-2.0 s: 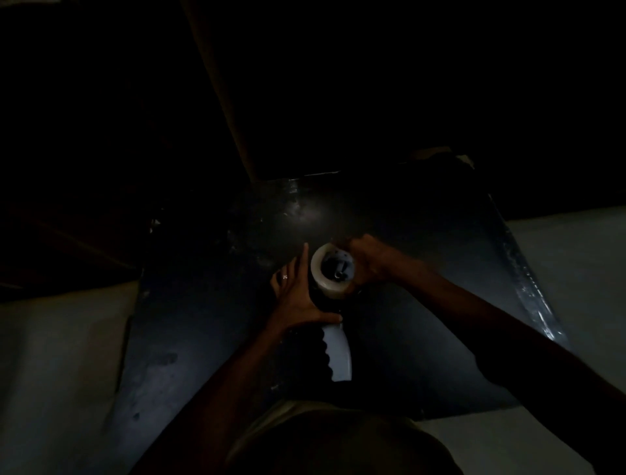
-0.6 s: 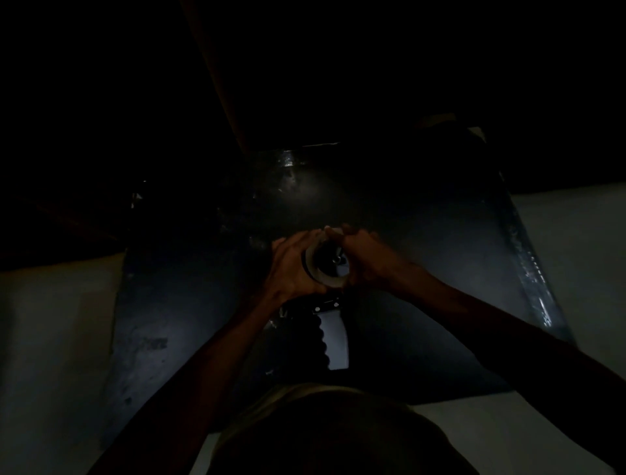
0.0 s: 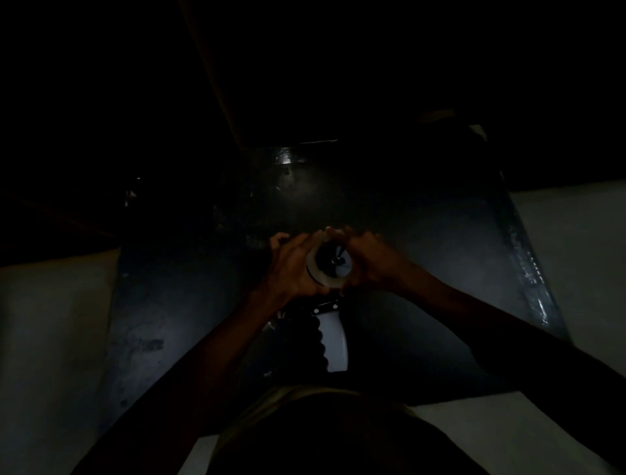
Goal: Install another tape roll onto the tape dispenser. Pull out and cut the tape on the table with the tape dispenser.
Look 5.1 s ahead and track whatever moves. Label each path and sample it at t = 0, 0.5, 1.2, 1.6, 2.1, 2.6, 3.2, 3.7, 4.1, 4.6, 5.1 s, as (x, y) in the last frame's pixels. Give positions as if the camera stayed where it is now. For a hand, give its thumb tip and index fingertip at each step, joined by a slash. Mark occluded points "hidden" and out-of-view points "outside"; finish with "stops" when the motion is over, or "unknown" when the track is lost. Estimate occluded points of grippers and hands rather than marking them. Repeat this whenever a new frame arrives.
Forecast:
left hand: (336, 282)/(329, 232) (340, 280)/(329, 235) (337, 282)/(327, 234) (336, 281)/(324, 234) (337, 280)/(322, 238) (336, 283)/(319, 237) (332, 288)/(316, 233) (318, 294)/(305, 267) (317, 289)/(316, 276) (314, 291)/(309, 290) (304, 300)/(301, 275)
right hand: (341, 293)/(329, 224) (342, 293)/(328, 225) (341, 289)/(327, 226) (340, 288)/(328, 226) (341, 290)/(328, 228) (339, 288)/(326, 229) (339, 291)/(326, 231) (343, 298)/(351, 242) (342, 336)/(347, 304) (312, 329)/(338, 310) (316, 327)/(342, 308)

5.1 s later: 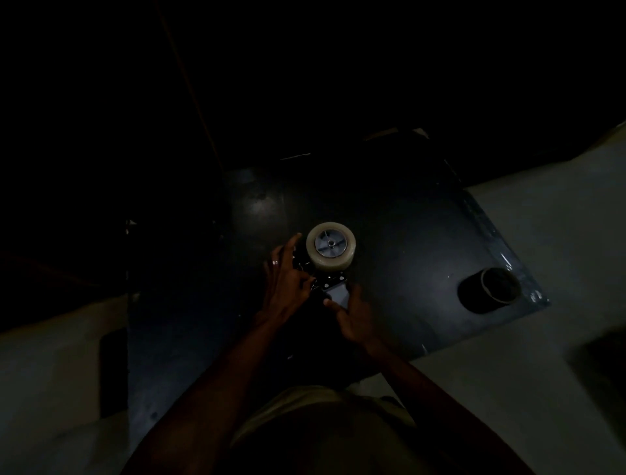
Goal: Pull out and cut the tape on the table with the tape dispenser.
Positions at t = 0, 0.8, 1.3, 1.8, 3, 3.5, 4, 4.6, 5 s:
clear packing tape roll: (331, 246) (328, 246) (325, 245) (325, 245) (373, 211) (349, 245) (340, 254) (335, 260) (347, 286)
grey-handled tape dispenser: (327, 280) (323, 281) (314, 279) (318, 280) (356, 255) (341, 272) (334, 279) (334, 284) (345, 310)
left hand: (312, 283)/(305, 263) (277, 299)/(277, 302) (274, 293)/(272, 297) (266, 295)/(266, 291) (311, 265)/(313, 263) unknown
right hand: (329, 298)/(347, 281) (326, 301)/(345, 282) (306, 294)/(309, 283) (323, 301)/(343, 288) (361, 273)/(361, 285) (344, 301)/(353, 310) (340, 305)/(347, 306) (347, 311)/(355, 314) (357, 339)/(364, 339)

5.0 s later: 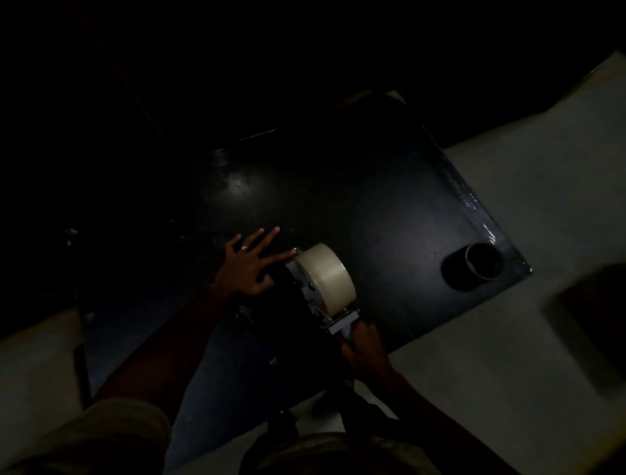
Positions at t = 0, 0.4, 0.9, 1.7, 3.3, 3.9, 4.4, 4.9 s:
clear packing tape roll: (326, 278) (325, 279) (318, 278) (361, 333) (376, 352) (390, 387) (376, 377) (356, 395)
grey-handled tape dispenser: (326, 306) (328, 310) (331, 313) (370, 368) (386, 393) (403, 429) (395, 419) (392, 421)
left hand: (269, 281)/(291, 252) (277, 294)/(294, 252) (282, 315)/(288, 277) (319, 345)/(319, 310) (333, 384)/(331, 329) (341, 386)/(333, 331) (328, 383)/(332, 331) (334, 378)/(334, 335)
right hand: (341, 335)/(348, 333) (339, 335)/(340, 336) (343, 340)/(352, 347) (380, 394)/(392, 411) (390, 418)/(391, 428) (408, 460)/(416, 467) (401, 454)/(407, 458) (395, 465)/(405, 456)

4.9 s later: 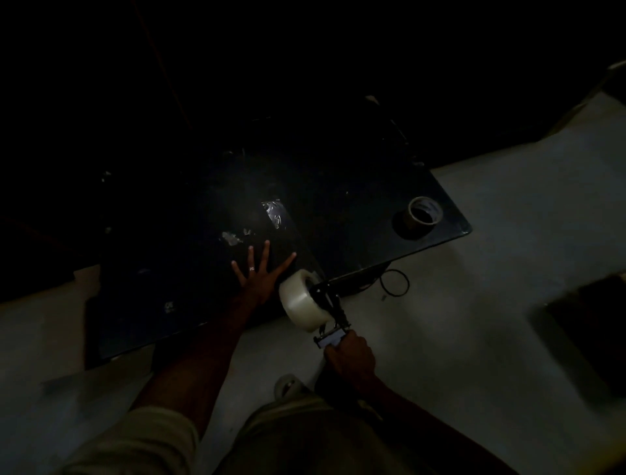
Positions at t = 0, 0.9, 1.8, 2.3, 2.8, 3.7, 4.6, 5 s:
clear packing tape roll: (305, 301) (370, 275) (362, 240) (359, 237) (366, 228) (327, 170) (309, 114) (305, 115)
grey-handled tape dispenser: (331, 318) (362, 309) (335, 267) (332, 264) (333, 254) (312, 188) (301, 129) (300, 132)
left hand: (291, 293)/(292, 252) (295, 304)/(287, 254) (304, 266)/(303, 250) (305, 266)/(307, 264) (312, 257)/(326, 274) (279, 204)/(277, 198) (255, 148)/(253, 146) (252, 149)/(255, 139)
right hand: (327, 345)/(341, 353) (357, 338)/(359, 354) (335, 280)/(330, 284) (332, 278)/(327, 282) (329, 266)/(327, 278) (311, 192)/(303, 198) (306, 137)/(298, 142) (307, 138)/(298, 147)

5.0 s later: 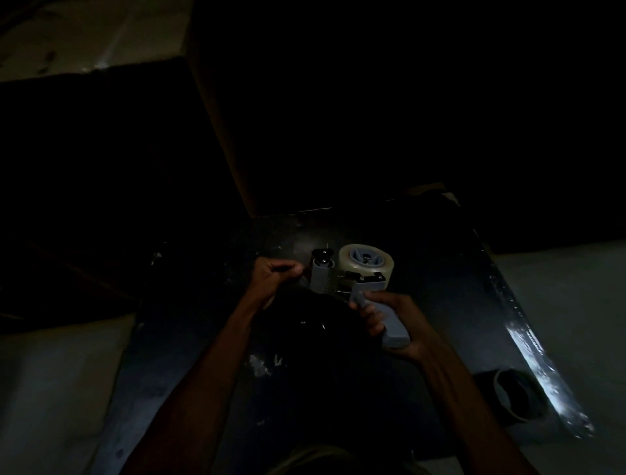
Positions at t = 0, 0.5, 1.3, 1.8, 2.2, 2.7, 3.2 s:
clear packing tape roll: (366, 265) (354, 263) (337, 258) (348, 246) (354, 226) (352, 215) (352, 225)
grey-handled tape dispenser: (356, 285) (352, 284) (342, 281) (350, 266) (349, 245) (344, 236) (344, 253)
left hand: (298, 274)/(303, 268) (294, 268)/(299, 266) (287, 257)/(289, 258) (289, 238)/(294, 236) (285, 247)/(291, 248) (268, 250)/(284, 260) (277, 270)/(291, 283)
right hand: (364, 294)/(351, 306) (367, 295)/(356, 306) (359, 291)/(347, 306) (364, 273)/(352, 287) (359, 251)/(347, 263) (340, 246)/(333, 254) (342, 267)/(348, 274)

